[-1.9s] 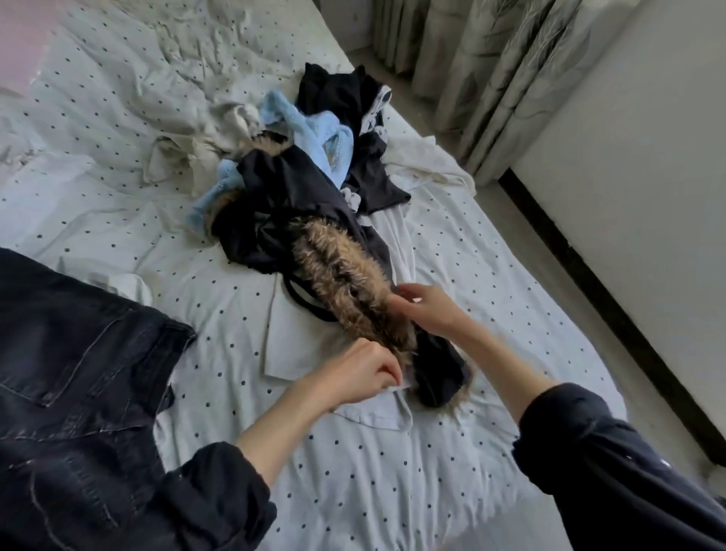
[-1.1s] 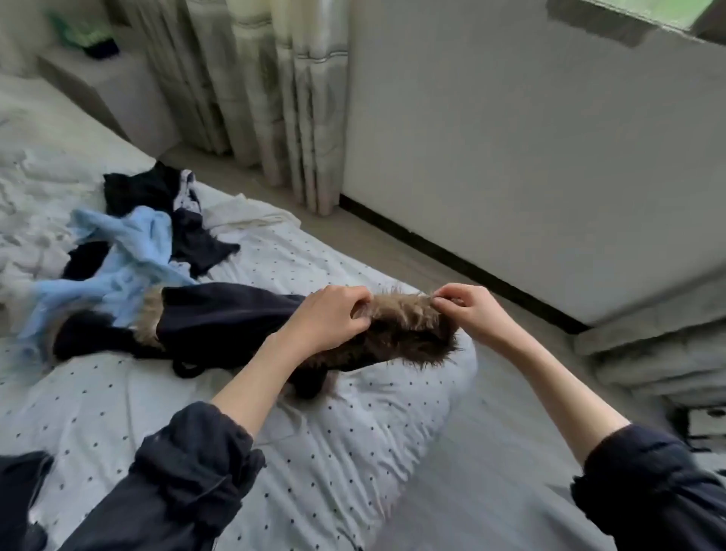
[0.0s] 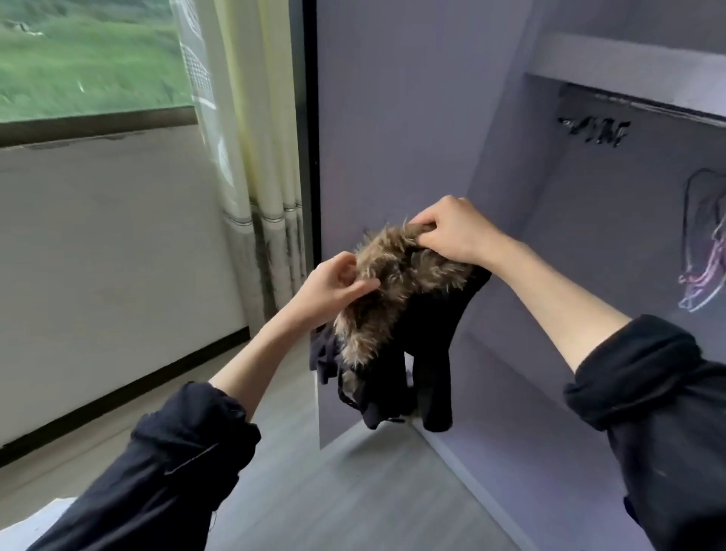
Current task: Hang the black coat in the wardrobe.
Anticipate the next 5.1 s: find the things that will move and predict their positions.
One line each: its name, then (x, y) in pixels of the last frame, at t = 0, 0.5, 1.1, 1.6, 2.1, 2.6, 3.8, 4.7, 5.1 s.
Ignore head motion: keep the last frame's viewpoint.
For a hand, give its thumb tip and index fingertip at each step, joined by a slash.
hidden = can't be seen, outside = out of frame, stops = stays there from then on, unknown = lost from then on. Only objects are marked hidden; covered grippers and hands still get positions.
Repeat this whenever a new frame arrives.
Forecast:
black coat with fur trim: (397, 324) (430, 295) (423, 344) (453, 347) (469, 335) (440, 355) (478, 334) (593, 312) (599, 310)
left hand: (378, 282)/(365, 274) (407, 317)/(393, 285) (432, 256)/(432, 258) (444, 307)/(434, 287) (461, 307)/(456, 310) (482, 260)/(488, 268) (493, 238)/(493, 240) (546, 238)/(553, 238) (592, 246)/(599, 244)
right hand: (425, 238)/(422, 247) (481, 180)/(471, 178) (450, 308)/(458, 298) (482, 268)/(477, 270) (502, 257)/(493, 263) (470, 323)/(476, 328) (573, 293)/(583, 289) (706, 265)/(707, 272) outside

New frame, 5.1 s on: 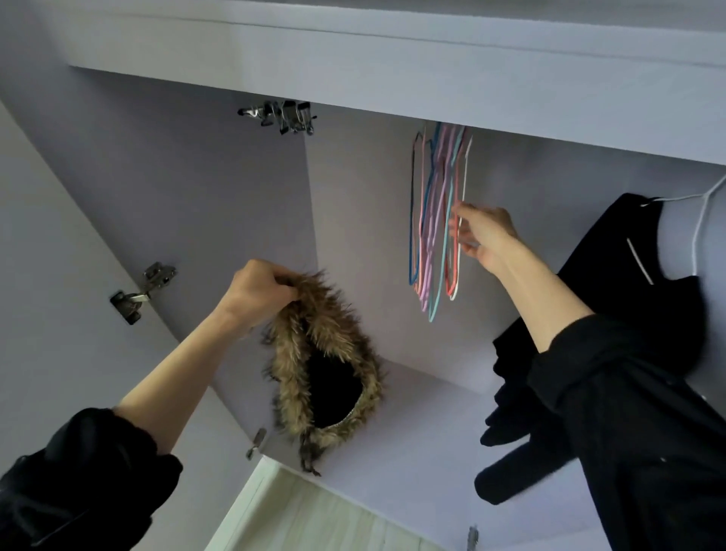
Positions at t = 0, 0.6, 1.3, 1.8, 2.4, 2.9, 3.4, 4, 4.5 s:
black coat with fur trim: (326, 375) (311, 384) (318, 429) (282, 454) (289, 446) (283, 441) (291, 426) (304, 417) (300, 447)
white wire hanger: (464, 210) (501, 224) (531, 350) (483, 441) (485, 401) (325, 397) (333, 385) (343, 385) (307, 386)
left hand: (292, 292)/(303, 283) (293, 290)/(296, 285) (321, 321)/(313, 328) (287, 349)/(290, 369) (299, 379)/(309, 344) (245, 321)/(259, 317) (194, 327)/(218, 320) (211, 313)/(236, 302) (256, 344)/(274, 318)
right hand: (454, 207)/(450, 211) (514, 222)/(499, 202) (543, 366)/(537, 395) (524, 423)/(510, 455) (487, 384)/(488, 451) (374, 363)/(396, 400) (370, 346)/(381, 392) (336, 348)/(351, 370) (317, 337)/(307, 369)

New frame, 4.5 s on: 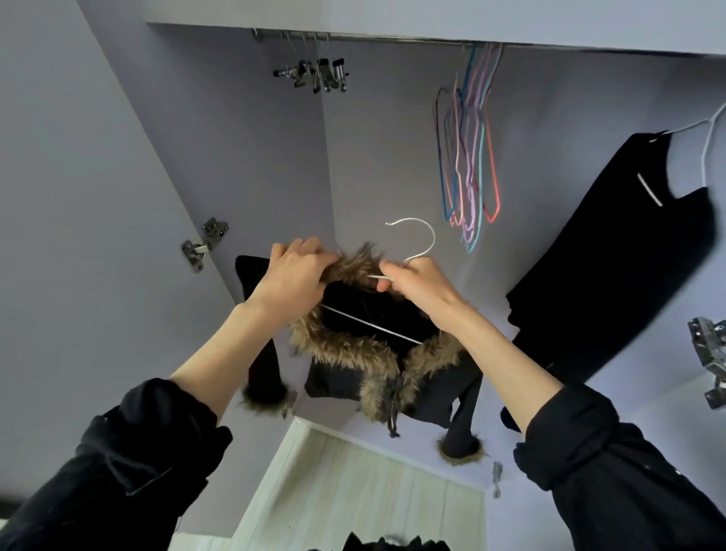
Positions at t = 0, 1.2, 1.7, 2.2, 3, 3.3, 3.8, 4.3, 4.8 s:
black coat with fur trim: (374, 358) (316, 339) (327, 328) (359, 312) (409, 309) (423, 320) (426, 366) (549, 421) (583, 327)
white wire hanger: (386, 295) (321, 263) (335, 251) (361, 228) (419, 234) (452, 239) (463, 293) (559, 331) (642, 205)
left hand: (325, 275)/(336, 253) (243, 269)/(262, 240) (272, 256)/(285, 241) (265, 247)/(252, 230) (325, 237)/(345, 212) (348, 224)/(368, 215) (362, 265)/(385, 267) (431, 308)/(454, 287) (521, 170)/(594, 94)
right hand: (381, 263)/(377, 288) (414, 316)/(407, 309) (428, 259)/(428, 244) (440, 243)/(447, 254) (494, 250)/(499, 258) (552, 260)/(593, 286) (536, 338)/(551, 349) (647, 388)/(642, 396) (654, 276)/(666, 269)

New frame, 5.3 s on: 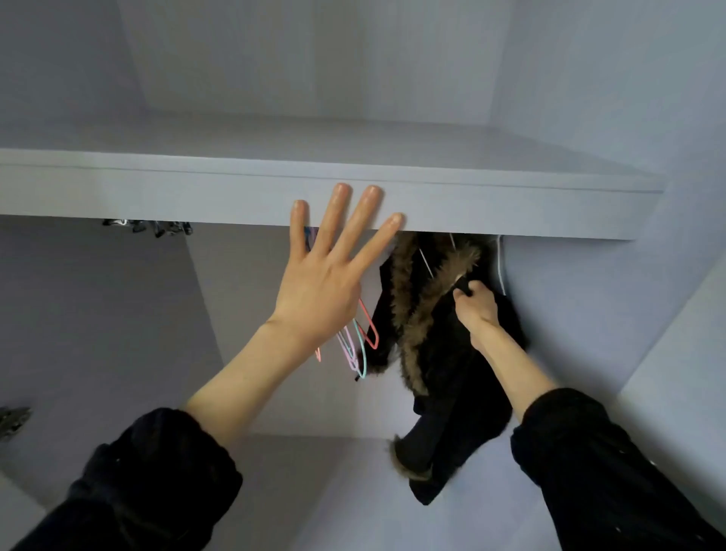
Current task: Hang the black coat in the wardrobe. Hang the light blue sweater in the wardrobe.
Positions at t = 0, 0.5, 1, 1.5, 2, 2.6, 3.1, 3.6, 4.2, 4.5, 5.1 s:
black coat with fur trim: (445, 352) (471, 387) (475, 417) stops
white wire hanger: (437, 252) (485, 255) (485, 284) hidden hidden hidden hidden hidden hidden hidden hidden
left hand: (331, 264)/(393, 208) (333, 277)/(384, 212) (201, 487)/(218, 419) unknown
right hand: (458, 290)/(467, 282) (497, 304)/(506, 294) (302, 423)/(303, 385) unknown

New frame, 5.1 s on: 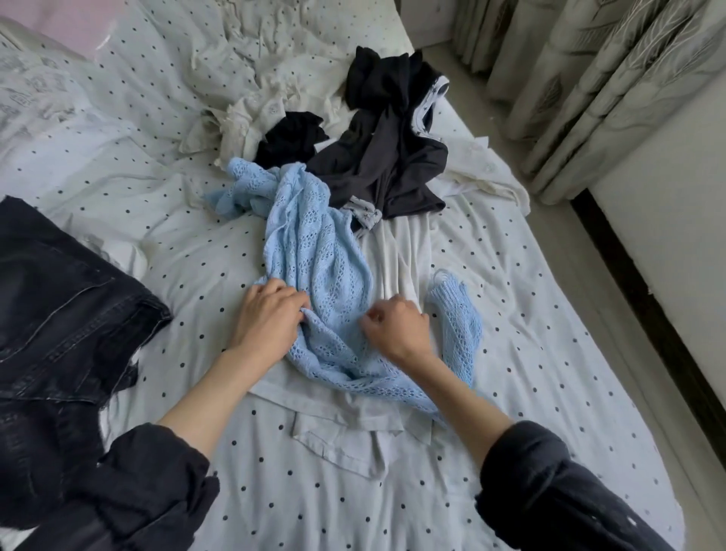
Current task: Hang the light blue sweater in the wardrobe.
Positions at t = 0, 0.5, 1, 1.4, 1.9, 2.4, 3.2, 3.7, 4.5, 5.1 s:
light blue knit sweater: (323, 278) (372, 322) (386, 343) (380, 330) (405, 331) outside hidden hidden hidden hidden
left hand: (298, 315)/(306, 306) (403, 412)/(398, 407) (322, 384)/(383, 344) (338, 355)/(344, 354) (415, 314)/(410, 306) outside unknown
right hand: (363, 312)/(365, 319) (522, 364)/(514, 363) (511, 371)/(529, 370) (371, 432)/(404, 369) (523, 364)/(500, 380) unknown

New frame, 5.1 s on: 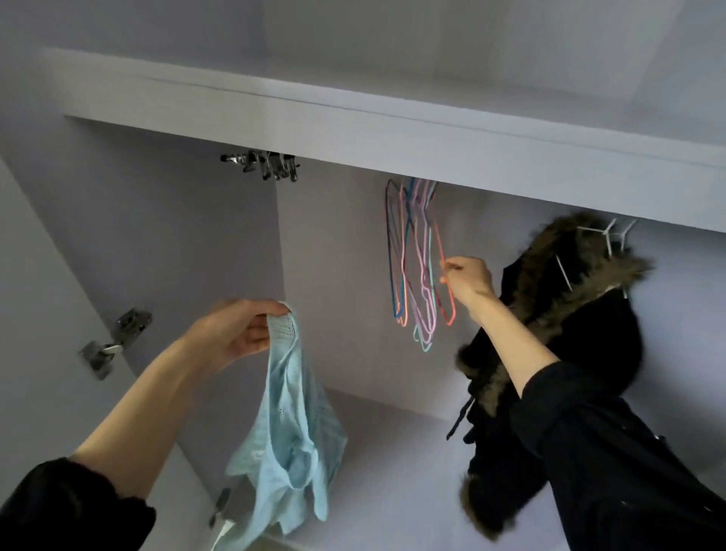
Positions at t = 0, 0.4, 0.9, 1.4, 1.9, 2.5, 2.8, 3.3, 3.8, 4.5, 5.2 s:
light blue knit sweater: (289, 432) (332, 417) (350, 467) (328, 515) (343, 506) (342, 521) (321, 523) (294, 500) (325, 509) (339, 461) (352, 487)
coral pink hanger: (442, 261) (470, 259) (505, 370) (492, 414) (505, 373) (409, 383) (379, 392) (427, 337) (363, 375) (386, 401) (379, 391)
left hand: (288, 315)/(291, 312) (317, 311)/(319, 307) (346, 348)/(348, 346) (345, 375)/(345, 377) (371, 375)/(364, 390) (288, 324)/(292, 331) (321, 331)/(329, 347) (318, 335)/(320, 352) (327, 312)/(332, 328) (257, 333)/(251, 354) (305, 378)/(304, 378)
right hand: (447, 271)/(440, 274) (487, 283)/(472, 276) (530, 352)/(518, 364) (542, 409)/(527, 434) (497, 406)/(505, 433) (448, 411)/(461, 431) (432, 381)/(441, 393) (432, 362)/(437, 385) (404, 370)/(414, 397) (385, 376)/(411, 405) (373, 352)/(404, 382)

